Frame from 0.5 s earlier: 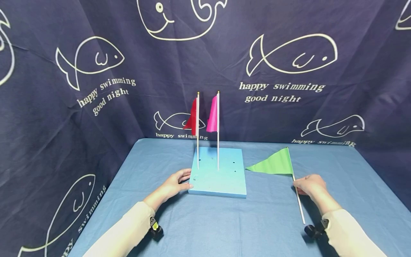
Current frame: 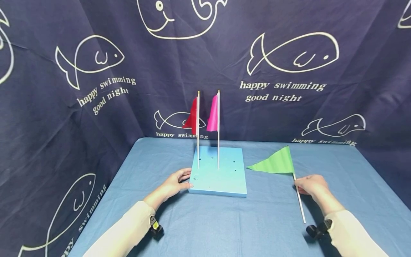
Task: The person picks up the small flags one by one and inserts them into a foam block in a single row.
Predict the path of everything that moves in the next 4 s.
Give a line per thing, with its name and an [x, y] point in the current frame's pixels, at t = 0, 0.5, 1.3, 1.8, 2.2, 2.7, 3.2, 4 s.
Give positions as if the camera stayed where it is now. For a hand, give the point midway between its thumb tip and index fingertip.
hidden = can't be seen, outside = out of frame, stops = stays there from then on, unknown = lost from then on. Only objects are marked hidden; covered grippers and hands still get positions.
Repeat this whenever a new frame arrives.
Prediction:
green flag on a white stick: [283, 164] [282, 163] [277, 159] [273, 154] [267, 150] [260, 144] [255, 136] [248, 128]
right hand: [301, 185] [300, 184] [292, 180] [283, 173] [275, 168] [268, 161] [261, 153] [252, 145]

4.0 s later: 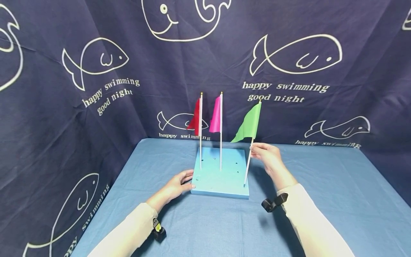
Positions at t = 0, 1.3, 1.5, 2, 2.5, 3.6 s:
green flag on a white stick: [250, 129] [243, 126] [243, 127] [240, 128] stops
right hand: [255, 147] [248, 140] [247, 140] [246, 142] stops

